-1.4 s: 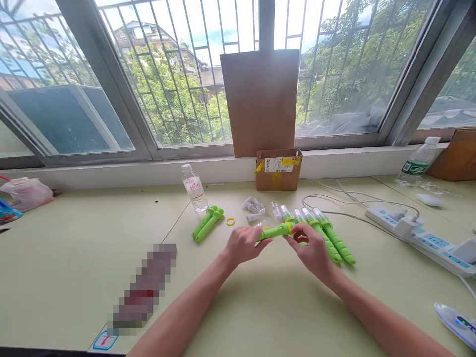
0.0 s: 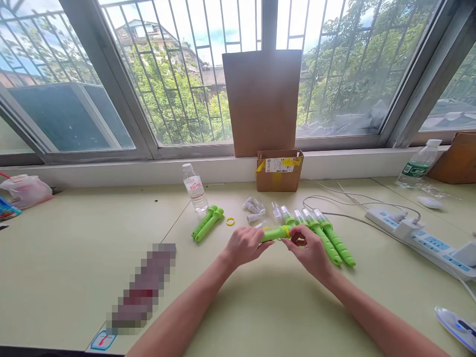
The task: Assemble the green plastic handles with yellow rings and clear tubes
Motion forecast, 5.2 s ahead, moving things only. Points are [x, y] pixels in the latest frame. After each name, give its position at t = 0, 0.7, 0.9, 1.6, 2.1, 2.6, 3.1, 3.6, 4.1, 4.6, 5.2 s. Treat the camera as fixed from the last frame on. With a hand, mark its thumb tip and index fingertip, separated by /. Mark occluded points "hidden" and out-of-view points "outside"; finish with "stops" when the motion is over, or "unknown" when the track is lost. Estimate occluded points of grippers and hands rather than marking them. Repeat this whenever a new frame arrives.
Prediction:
left hand: [272, 242]/[261, 240] [272, 242]/[261, 239] [266, 236]/[262, 235] [271, 239]/[263, 238] [272, 241]/[262, 241] [271, 240]/[263, 239] [272, 241]/[264, 239] [270, 238]/[267, 235] [272, 240]/[267, 236] [273, 238]/[268, 237] [275, 233]/[271, 241]

